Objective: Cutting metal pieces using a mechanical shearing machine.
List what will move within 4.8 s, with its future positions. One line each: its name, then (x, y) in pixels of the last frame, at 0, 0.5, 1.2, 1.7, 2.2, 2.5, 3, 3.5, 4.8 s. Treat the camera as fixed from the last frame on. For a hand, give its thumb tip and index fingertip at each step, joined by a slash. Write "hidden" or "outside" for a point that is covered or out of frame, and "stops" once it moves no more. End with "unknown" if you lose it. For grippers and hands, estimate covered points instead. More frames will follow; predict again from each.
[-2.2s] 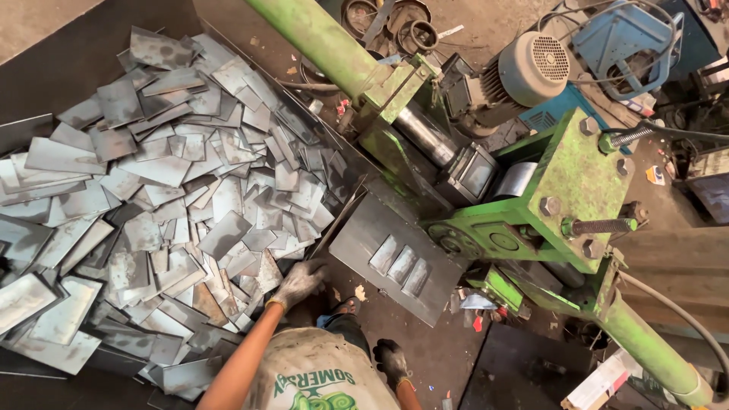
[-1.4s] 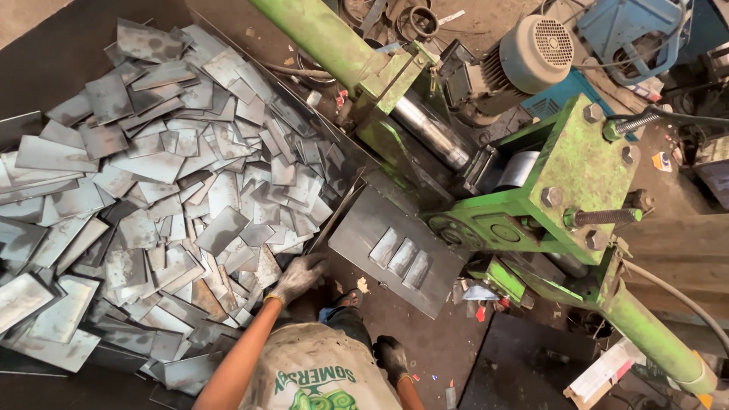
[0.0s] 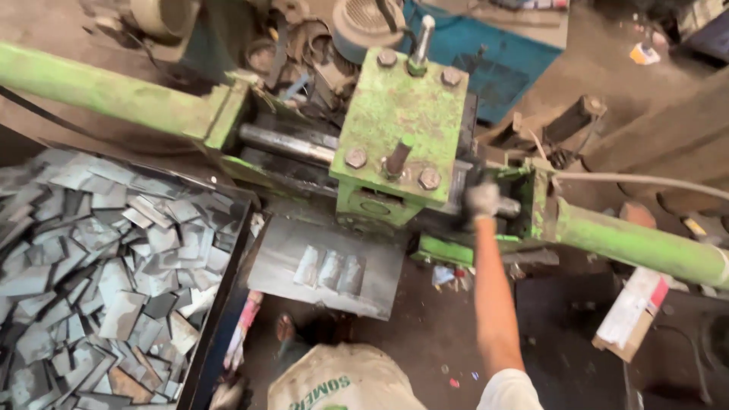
stamped rectangular metal plate: hidden (509, 221) (462, 220) (356, 270) (346, 267) stops
stamped rectangular metal plate: hidden hidden hidden hidden hidden hidden (479, 178) (462, 226) (361, 251)
left hand: (251, 360)/(257, 368) (273, 339)/(274, 350) (267, 380)/(270, 388) (268, 380)/(272, 385) (264, 396)/(268, 401) (268, 376)/(274, 379) (272, 368)/(277, 373) (268, 348)/(271, 352) (268, 370)/(272, 372)
right hand: (468, 189)/(469, 186) (505, 248)/(507, 220) (468, 252)/(463, 225) (361, 271)/(364, 264) (362, 265)/(369, 262) (444, 211)/(447, 207) (485, 193)/(485, 179) (460, 250)/(469, 224) (362, 248)/(377, 236)

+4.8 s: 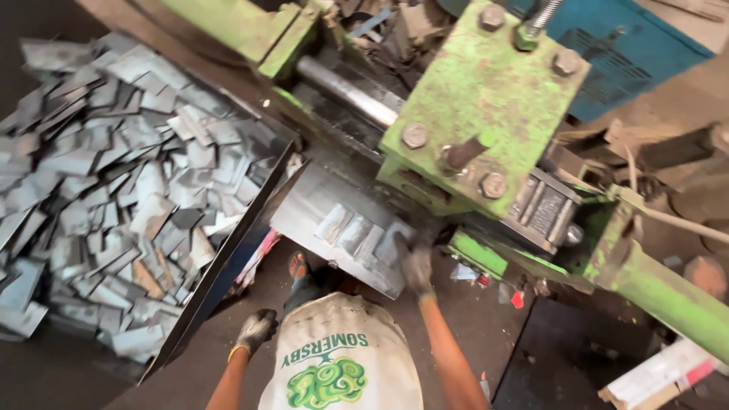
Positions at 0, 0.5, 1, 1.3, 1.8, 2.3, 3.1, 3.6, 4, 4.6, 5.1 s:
stamped rectangular metal plate: (395, 241) (355, 234) (349, 234) stops
stamped rectangular metal plate: hidden hidden hidden hidden (549, 194) (595, 278) (569, 287) (518, 261) (481, 250) (457, 241) (446, 233)
left hand: (274, 311)/(278, 314) (258, 371)/(263, 373) (270, 315)/(274, 317) (280, 286)/(283, 291) (271, 309)/(274, 318) (288, 275)/(289, 281) (275, 303)/(274, 312) (281, 293)/(283, 297) (278, 303)/(279, 309) stops
right hand: (398, 235)/(417, 226) (361, 226)/(368, 208) (420, 238)/(425, 231) (476, 197)/(484, 191) (562, 204)/(571, 185) (606, 307)/(627, 293) (578, 317)/(601, 305) (535, 292)/(555, 270) (495, 277)/(506, 255) (476, 269)/(491, 242) (465, 257)/(475, 234)

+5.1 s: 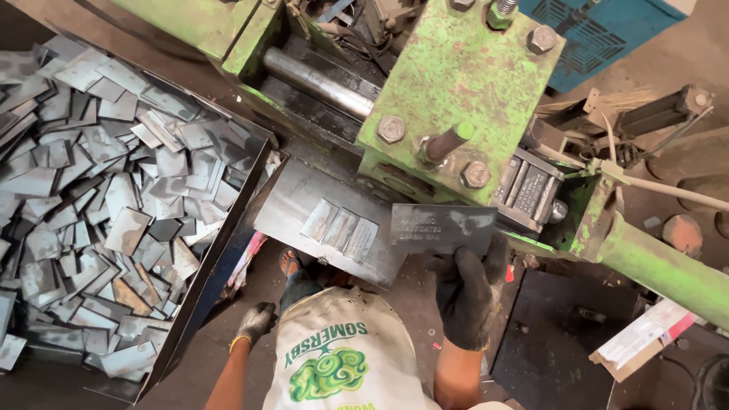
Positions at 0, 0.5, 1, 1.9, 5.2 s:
stamped rectangular metal plate: (443, 230) (323, 198) (318, 217) stops
left hand: (273, 303)/(276, 307) (256, 326)/(260, 327) (268, 277)/(265, 272) (331, 237)/(329, 241) (178, 204)/(207, 203)
right hand: (464, 252)/(472, 228) (336, 193)/(334, 177) (334, 210)/(334, 194) (347, 215)/(351, 199) (218, 220)/(235, 212)

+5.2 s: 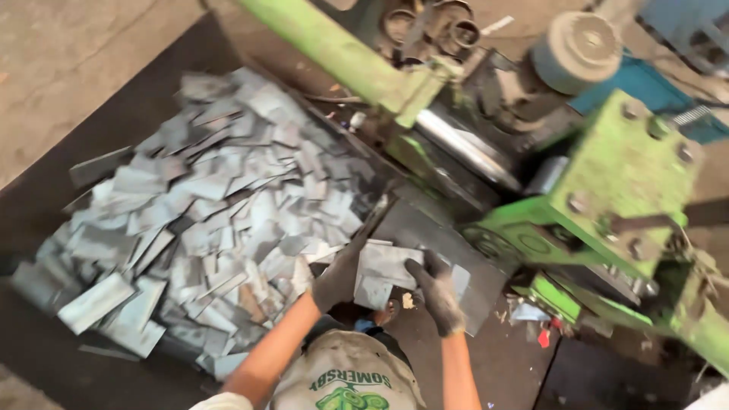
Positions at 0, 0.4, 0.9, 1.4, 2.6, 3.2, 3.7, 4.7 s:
bunch of blank metal plates: (385, 271) (460, 294) (510, 303) (507, 292) (525, 308) (530, 310) (524, 311) outside
left hand: (367, 242)/(388, 245) (453, 281)/(468, 275) (508, 293)/(516, 285) (481, 260)/(523, 272) (532, 308)/(517, 284) (519, 281)/(546, 293) (539, 302)/(540, 286) outside
right hand: (410, 264)/(414, 257) (527, 308)/(518, 298) (561, 326)/(557, 320) (544, 347)/(545, 339) (549, 321)/(546, 316) (549, 339)/(547, 326) (537, 346)/(525, 346) outside

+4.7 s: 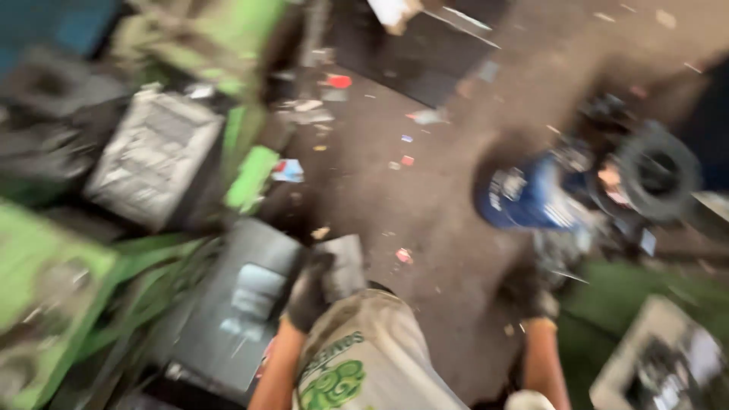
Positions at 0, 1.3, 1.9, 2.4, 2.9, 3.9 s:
bunch of blank metal plates: (343, 265) (224, 364) (215, 295) (216, 301) (240, 278) (287, 259)
blank rectangular metal plate: hidden hidden hidden hidden (342, 229) (301, 243)
left hand: (325, 261)/(337, 250) (190, 381)/(194, 352) (186, 306)/(168, 285) (176, 310)/(189, 275) (199, 282)/(217, 261) (283, 254)/(271, 241)
right hand: (442, 274)/(432, 270) (172, 118)/(175, 109) (251, 288)/(251, 285) (244, 300)/(236, 283) (338, 240)/(336, 240) (305, 245)/(302, 237)

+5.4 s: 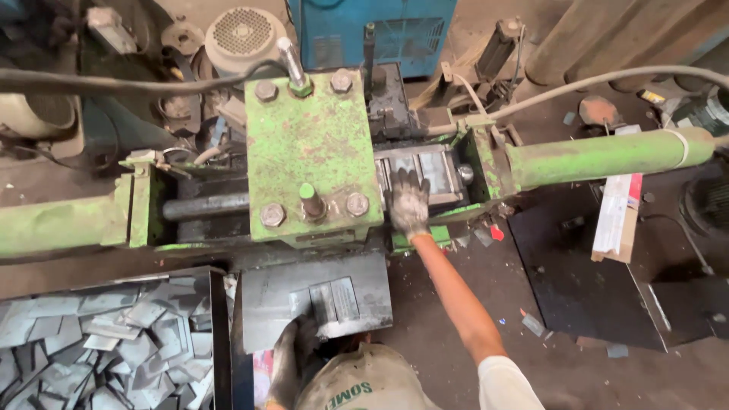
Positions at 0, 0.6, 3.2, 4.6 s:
bunch of blank metal plates: (310, 345) (309, 352) (125, 358) hidden
left hand: (291, 326)/(306, 318) (287, 335)/(301, 328) (98, 378)/(101, 365) (335, 347)/(330, 332)
right hand: (387, 193)/(395, 174) (390, 316)/(391, 304) unknown

